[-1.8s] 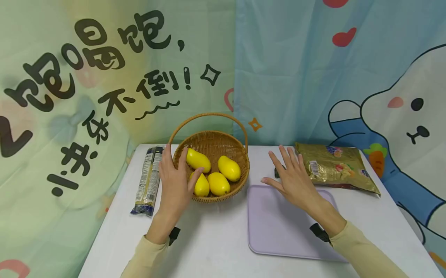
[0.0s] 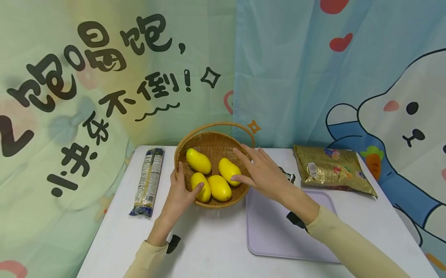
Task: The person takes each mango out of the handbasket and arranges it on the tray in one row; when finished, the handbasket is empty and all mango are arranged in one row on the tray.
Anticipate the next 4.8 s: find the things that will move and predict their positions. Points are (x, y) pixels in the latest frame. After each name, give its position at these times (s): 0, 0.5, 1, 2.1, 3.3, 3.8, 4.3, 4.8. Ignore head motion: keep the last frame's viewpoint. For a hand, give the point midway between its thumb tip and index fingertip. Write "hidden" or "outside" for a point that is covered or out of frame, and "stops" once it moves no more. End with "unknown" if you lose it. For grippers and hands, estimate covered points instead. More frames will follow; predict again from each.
yellow mango: (230, 172) (231, 172) (231, 173) (232, 172) (271, 185) (268, 205) (261, 211) (262, 212)
right hand: (239, 163) (233, 164) (234, 174) (237, 173) (275, 187) (270, 202) (264, 208) (264, 208)

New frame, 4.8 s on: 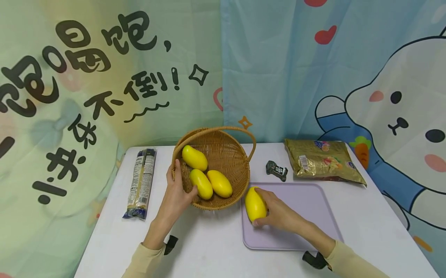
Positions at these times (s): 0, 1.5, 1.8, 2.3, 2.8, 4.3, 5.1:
yellow mango: (220, 183) (220, 183) (220, 183) (219, 184) (218, 184) (227, 175) (269, 184)
right hand: (258, 202) (232, 170) (225, 170) (221, 177) (220, 181) (231, 173) (270, 181)

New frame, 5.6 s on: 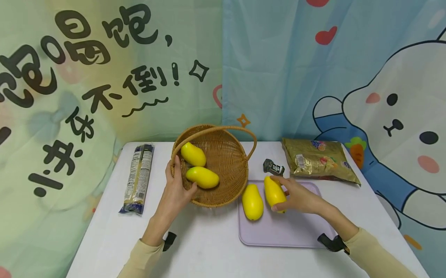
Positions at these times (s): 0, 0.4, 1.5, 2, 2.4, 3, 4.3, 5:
yellow mango: (275, 195) (272, 201) stops
right hand: (274, 189) (271, 195) (278, 190) (284, 174) (260, 170) (218, 164) (207, 177) (214, 173)

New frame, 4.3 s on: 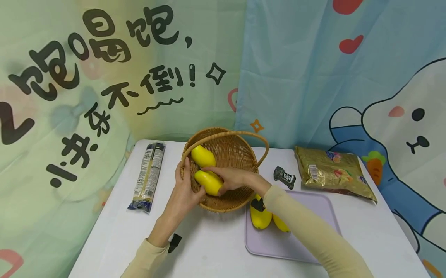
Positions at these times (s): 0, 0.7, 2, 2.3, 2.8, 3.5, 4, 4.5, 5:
yellow mango: (210, 183) (219, 180) (308, 186) (312, 200) (308, 215) (311, 217) stops
right hand: (216, 180) (224, 177) (307, 180) (311, 192) (307, 205) (307, 208) (311, 201) (293, 188) (249, 175)

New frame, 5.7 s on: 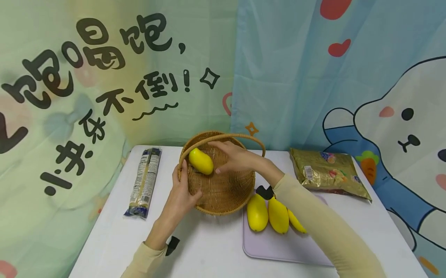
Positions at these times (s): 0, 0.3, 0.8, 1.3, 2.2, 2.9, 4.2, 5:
yellow mango: (201, 161) (201, 161) (202, 161) (201, 169) (217, 172) (269, 180) (323, 210) (320, 214)
right hand: (218, 156) (214, 156) (208, 161) (207, 166) (222, 168) (273, 176) (326, 203) (323, 206)

